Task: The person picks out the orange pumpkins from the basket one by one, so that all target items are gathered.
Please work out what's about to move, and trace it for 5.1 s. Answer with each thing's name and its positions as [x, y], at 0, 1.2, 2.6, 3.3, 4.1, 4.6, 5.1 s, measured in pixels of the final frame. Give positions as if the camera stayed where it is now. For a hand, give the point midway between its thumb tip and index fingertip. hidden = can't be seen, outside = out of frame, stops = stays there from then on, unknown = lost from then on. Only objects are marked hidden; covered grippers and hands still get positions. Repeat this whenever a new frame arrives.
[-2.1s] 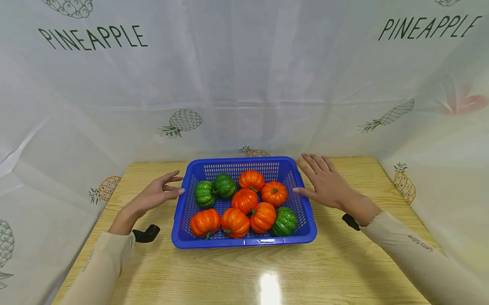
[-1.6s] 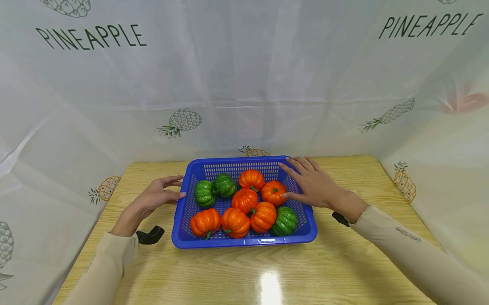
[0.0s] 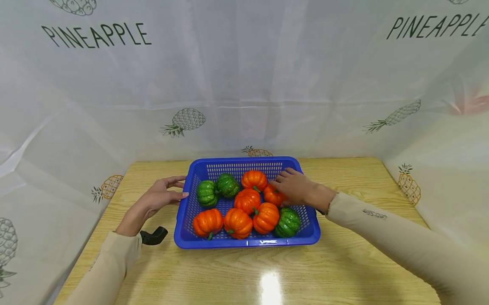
orange pumpkin: [276, 194] [283, 180] [319, 170] [319, 174] stops
right hand: [277, 197] [285, 184] [323, 171] [322, 175] [318, 175] [321, 167] [297, 166]

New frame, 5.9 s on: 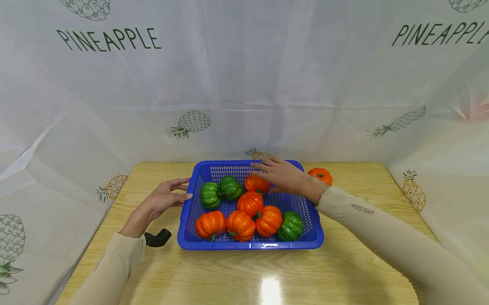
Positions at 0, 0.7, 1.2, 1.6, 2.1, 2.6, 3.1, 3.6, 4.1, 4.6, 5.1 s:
orange pumpkin: [258, 184] [257, 184] [257, 183] [260, 183] [269, 181] [285, 176] [314, 170] [338, 169] [349, 173] [348, 179] [345, 179]
right hand: [261, 185] [254, 189] [256, 186] [259, 186] [270, 184] [290, 179] [320, 172] [345, 172] [357, 175] [355, 179] [353, 180]

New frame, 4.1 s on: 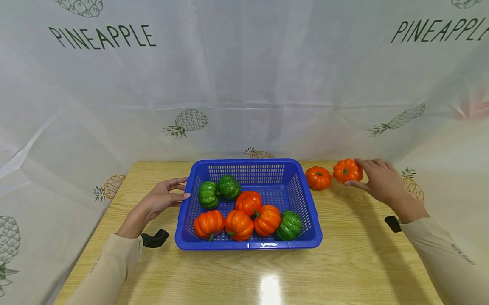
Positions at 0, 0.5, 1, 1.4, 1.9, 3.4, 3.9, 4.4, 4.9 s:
right hand: [356, 174] [354, 178] [352, 179] [352, 178] [351, 178] [308, 175] [276, 196] [265, 214] [266, 222]

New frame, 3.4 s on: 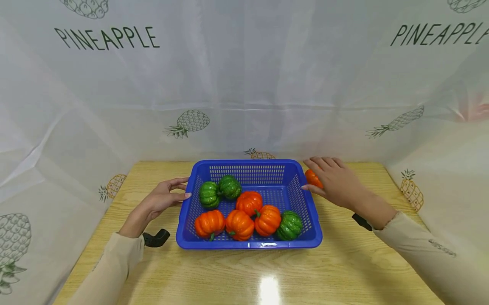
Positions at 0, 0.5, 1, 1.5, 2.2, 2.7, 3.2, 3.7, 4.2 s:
orange pumpkin: [268, 220] [268, 220] [268, 220] [267, 221] [272, 213] [283, 204] [301, 196] [322, 188] [335, 186]
right hand: [308, 176] [276, 196] [266, 214] [267, 222] [273, 215] [287, 206] [306, 199] [329, 192] [343, 189]

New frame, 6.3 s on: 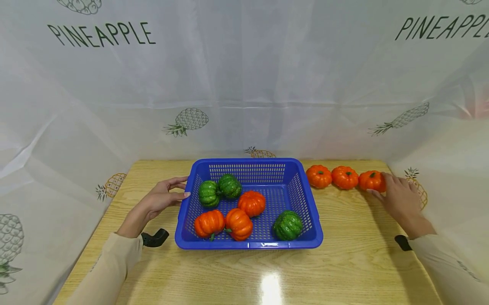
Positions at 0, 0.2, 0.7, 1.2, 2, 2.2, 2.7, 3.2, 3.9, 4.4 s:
right hand: [382, 182] [381, 183] [381, 183] [381, 177] [322, 174] [306, 177] [273, 192] [262, 194] [247, 201] [248, 205]

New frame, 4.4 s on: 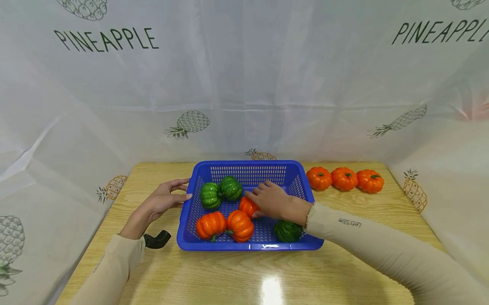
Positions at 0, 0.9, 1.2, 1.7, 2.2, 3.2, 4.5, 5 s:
orange pumpkin: [252, 206] [253, 207] [256, 201] [266, 193] [289, 190] [336, 188] [328, 202] [326, 201]
right hand: [249, 206] [250, 209] [253, 205] [266, 198] [291, 195] [335, 191] [332, 204] [329, 204]

